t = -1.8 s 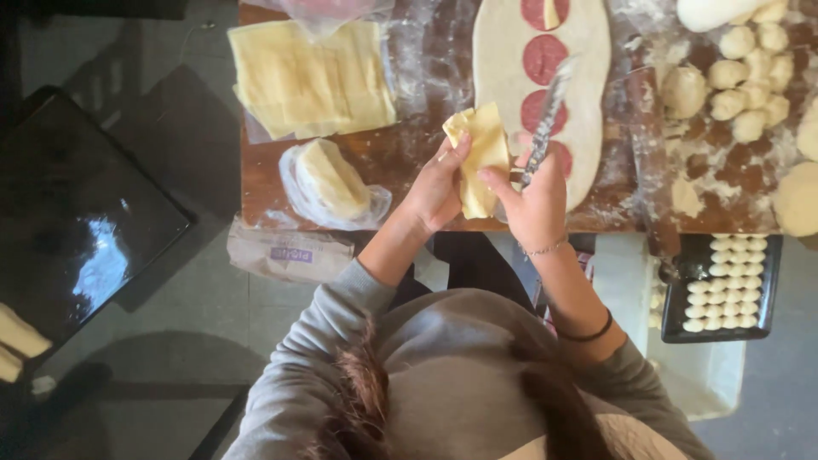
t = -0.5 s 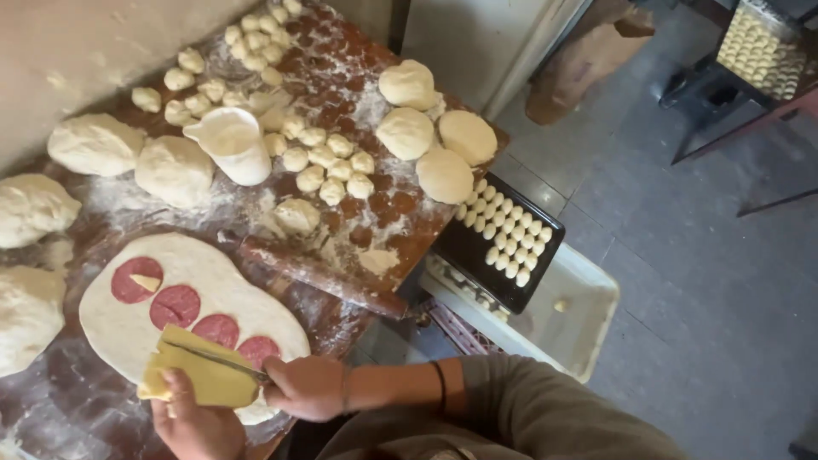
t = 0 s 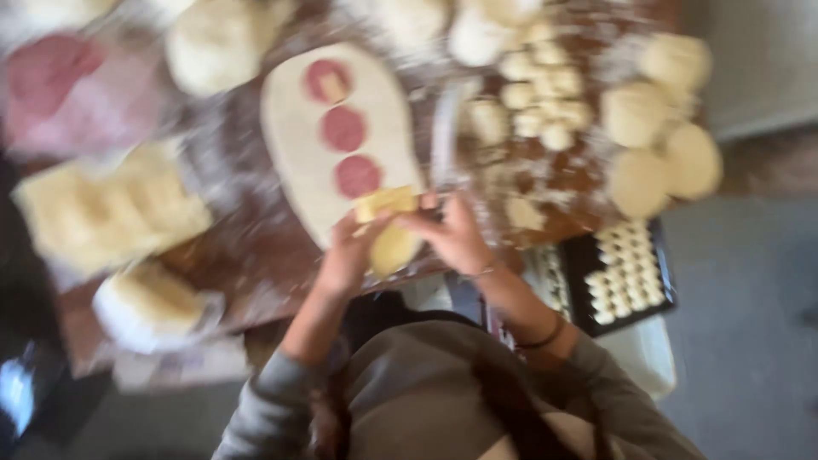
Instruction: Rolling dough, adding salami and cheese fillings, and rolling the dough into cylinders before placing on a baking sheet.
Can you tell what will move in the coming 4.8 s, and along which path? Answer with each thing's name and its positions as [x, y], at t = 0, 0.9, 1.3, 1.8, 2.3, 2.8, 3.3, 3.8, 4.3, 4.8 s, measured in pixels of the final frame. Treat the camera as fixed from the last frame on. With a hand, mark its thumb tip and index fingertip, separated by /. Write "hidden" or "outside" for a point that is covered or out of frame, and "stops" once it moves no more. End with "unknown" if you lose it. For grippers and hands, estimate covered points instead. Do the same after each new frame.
black-handled knife: [442, 153] [276, 69] [239, 94] [228, 169] [279, 165] [283, 189] [296, 199] [300, 197] [297, 182] [318, 139]
thick slab of cheese: [390, 230] [252, 208] [260, 199] [274, 203] [325, 211] [313, 215] [317, 187] [319, 184] [293, 202] [230, 237]
small cheese chunk: hidden hidden hidden hidden [187, 230] [171, 236] stops
left hand: [383, 225]/[390, 212] [195, 191]/[224, 182] [190, 184]/[224, 170] [216, 186]/[244, 176] [170, 228]/[160, 232] [265, 213]/[287, 205] [296, 189]/[309, 179] [300, 188]/[304, 175] [266, 198]/[283, 191] [200, 232]/[215, 225]
right hand: [403, 217]/[416, 201] [302, 127]/[318, 109] [264, 142]/[284, 130] [257, 216]/[273, 202] [306, 223]/[320, 210] [302, 223]/[317, 213] [340, 229]/[351, 225] [337, 229]/[354, 225] [334, 208]/[340, 227] [316, 185]/[337, 175]

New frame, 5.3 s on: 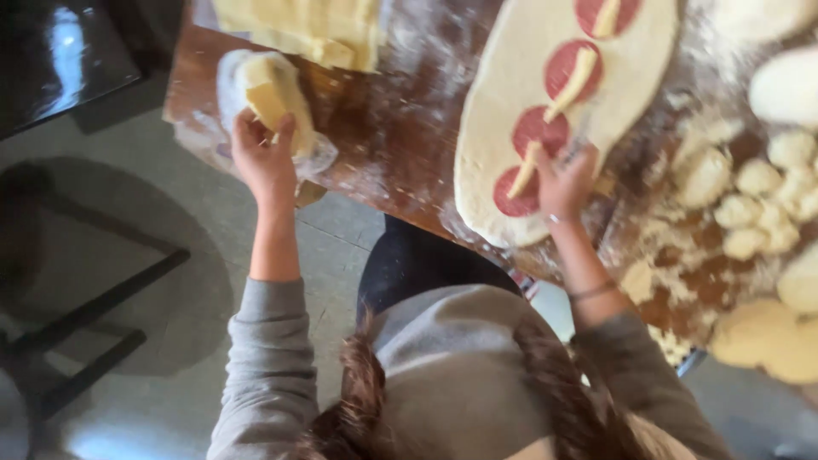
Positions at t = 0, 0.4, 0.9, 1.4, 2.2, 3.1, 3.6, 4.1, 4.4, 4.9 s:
black-handled knife: [575, 141] [433, 87] [451, 106] stops
thick slab of cheese: [267, 100] [265, 101] [285, 115] stops
small cheese chunk: [335, 54] [335, 54] [334, 86] [335, 103] stops
thin cheese slice piece: hidden hidden hidden hidden outside [329, 28] [567, 124] [716, 92] [624, 46] [616, 52]
thin cheese slice piece: hidden hidden hidden hidden hidden hidden [516, 124] [452, 132] [469, 174] [561, 145]
left hand: [290, 116]/[265, 106] [267, 104]/[230, 87] [239, 42]/[197, 18] outside outside [324, 55]/[329, 34] [536, 147]/[538, 143] [467, 126]/[466, 121] [489, 185]/[473, 173] [557, 166]/[524, 111]
right hand: [532, 150]/[562, 145] [428, 116]/[449, 97] [316, 90]/[311, 49] outside outside [363, 29]/[353, 7] [556, 149]/[560, 128] [697, 100]/[686, 87] [638, 62]/[665, 36] [670, 121]/[688, 109]

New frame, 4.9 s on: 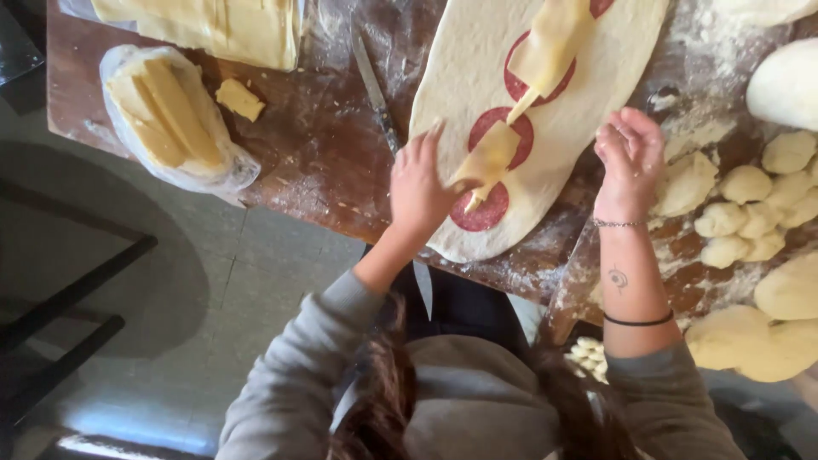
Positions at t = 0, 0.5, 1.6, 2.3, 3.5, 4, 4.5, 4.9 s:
flattened oval of dough: [530, 96] [512, 112] [539, 119] [566, 119] [598, 131] [583, 134] [595, 131] [572, 144]
thin cheese slice piece: [487, 157] [474, 178] hidden hidden hidden hidden hidden hidden
left hand: [480, 185]/[439, 121] [436, 223]/[385, 202] [478, 233]/[447, 206] [515, 256]/[522, 223] [566, 289]/[569, 250] [532, 263]/[531, 238] [507, 266]/[491, 240] [533, 282]/[505, 255]
right hand: [605, 129]/[626, 113] outside [550, 36]/[528, 5] [614, 34]/[602, 36] [664, 53]/[665, 38] [577, 144]/[583, 89] [530, 234]/[551, 197] [544, 265]/[539, 256]

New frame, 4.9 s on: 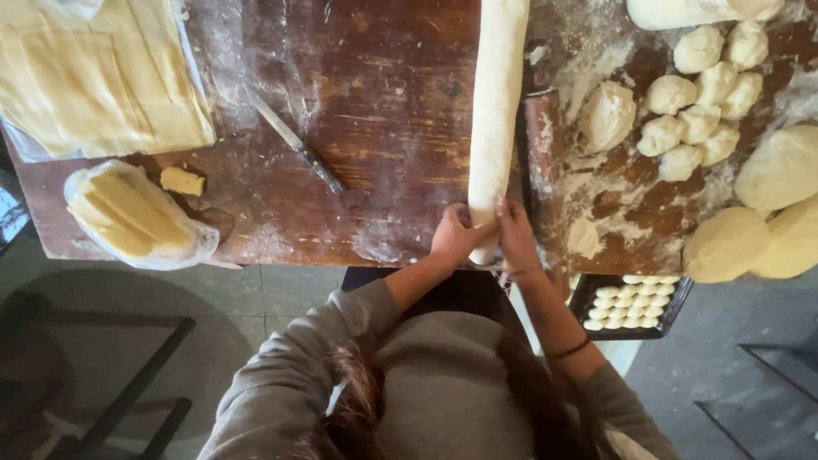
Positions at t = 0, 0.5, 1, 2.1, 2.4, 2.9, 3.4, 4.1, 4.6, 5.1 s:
flattened oval of dough: [496, 89] [489, 63] [488, 60] [267, 369] [55, 450] outside outside outside [33, 132] outside
left hand: [494, 222]/[468, 209] [493, 209]/[497, 229] outside [85, 273]/[91, 250] outside outside outside outside [115, 318]/[130, 310] outside
right hand: [504, 205]/[501, 199] [515, 154]/[460, 170] [515, 140]/[469, 138] [359, 379]/[352, 385] outside outside outside [42, 283]/[64, 249] [96, 282]/[109, 260] outside

